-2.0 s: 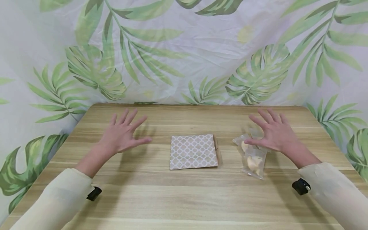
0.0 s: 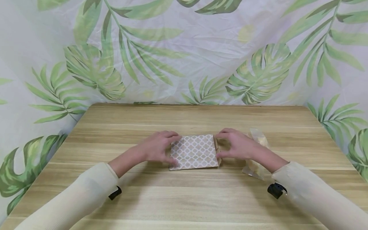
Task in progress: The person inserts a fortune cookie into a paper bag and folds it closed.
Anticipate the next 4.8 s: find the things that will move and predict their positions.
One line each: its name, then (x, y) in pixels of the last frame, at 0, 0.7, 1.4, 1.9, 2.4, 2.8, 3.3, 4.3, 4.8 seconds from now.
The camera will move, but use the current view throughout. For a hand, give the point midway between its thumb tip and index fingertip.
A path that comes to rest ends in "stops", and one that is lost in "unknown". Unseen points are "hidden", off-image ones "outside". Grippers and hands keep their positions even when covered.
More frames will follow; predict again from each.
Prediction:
left hand: (174, 149) (174, 153) (172, 153) (171, 152) (171, 152) (171, 151) (173, 150) (181, 148) (181, 147)
right hand: (208, 145) (207, 148) (206, 153) (205, 151) (203, 151) (203, 146) stops

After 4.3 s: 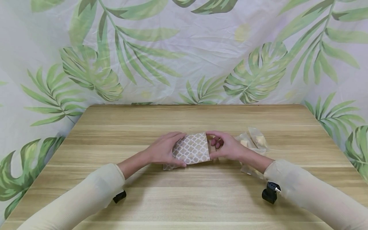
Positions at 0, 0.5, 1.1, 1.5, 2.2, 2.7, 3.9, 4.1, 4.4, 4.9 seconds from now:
right hand: (201, 144) (200, 144) (201, 139) (200, 136) (201, 137) (200, 138) (201, 146) (200, 148) (200, 148) (202, 143)

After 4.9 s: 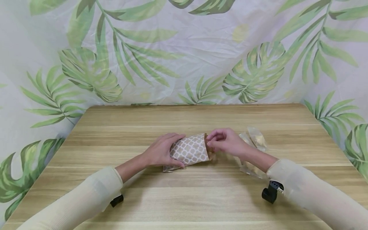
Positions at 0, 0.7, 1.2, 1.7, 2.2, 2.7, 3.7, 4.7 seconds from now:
fortune cookie in clear wrapper: (243, 140) (243, 140) (243, 140) (243, 140) (243, 145) (240, 140) (238, 141) (231, 137)
right hand: (201, 143) (216, 135) (226, 130) (234, 131) (235, 140) (232, 138) (230, 142) (224, 138)

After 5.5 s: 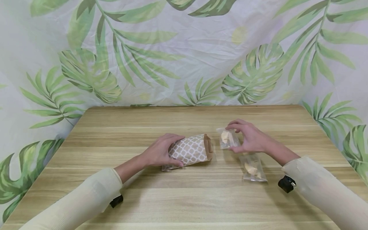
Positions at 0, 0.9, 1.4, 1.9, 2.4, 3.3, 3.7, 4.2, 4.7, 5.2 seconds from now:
fortune cookie in clear wrapper: (226, 137) (224, 138) (223, 140) (218, 144) (214, 145) (213, 147) (212, 148) (211, 147) (209, 147) (209, 149)
right hand: (220, 138) (219, 139) (217, 141) (214, 144) (209, 144) (204, 148) (207, 148) (205, 146) (202, 148) (203, 149)

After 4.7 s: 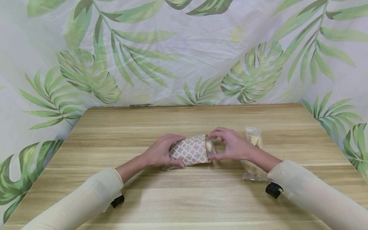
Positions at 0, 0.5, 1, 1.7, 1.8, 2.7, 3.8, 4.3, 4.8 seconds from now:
right hand: (202, 148) (203, 149) (200, 150) (200, 148) (200, 147) (199, 149) (219, 141) (231, 136) (241, 132)

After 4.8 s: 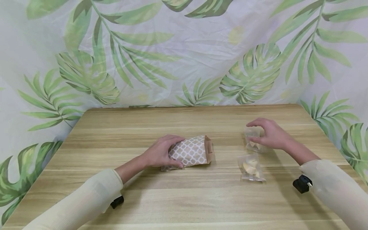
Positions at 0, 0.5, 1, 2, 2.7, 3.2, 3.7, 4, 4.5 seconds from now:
fortune cookie in clear wrapper: (253, 139) (253, 139) (253, 139) (249, 135) (243, 134) (240, 134) (238, 136) (237, 136) (234, 138)
right hand: (240, 132) (243, 137) (242, 138) (240, 134) (235, 133) (231, 133) (229, 135) (228, 135) (226, 136)

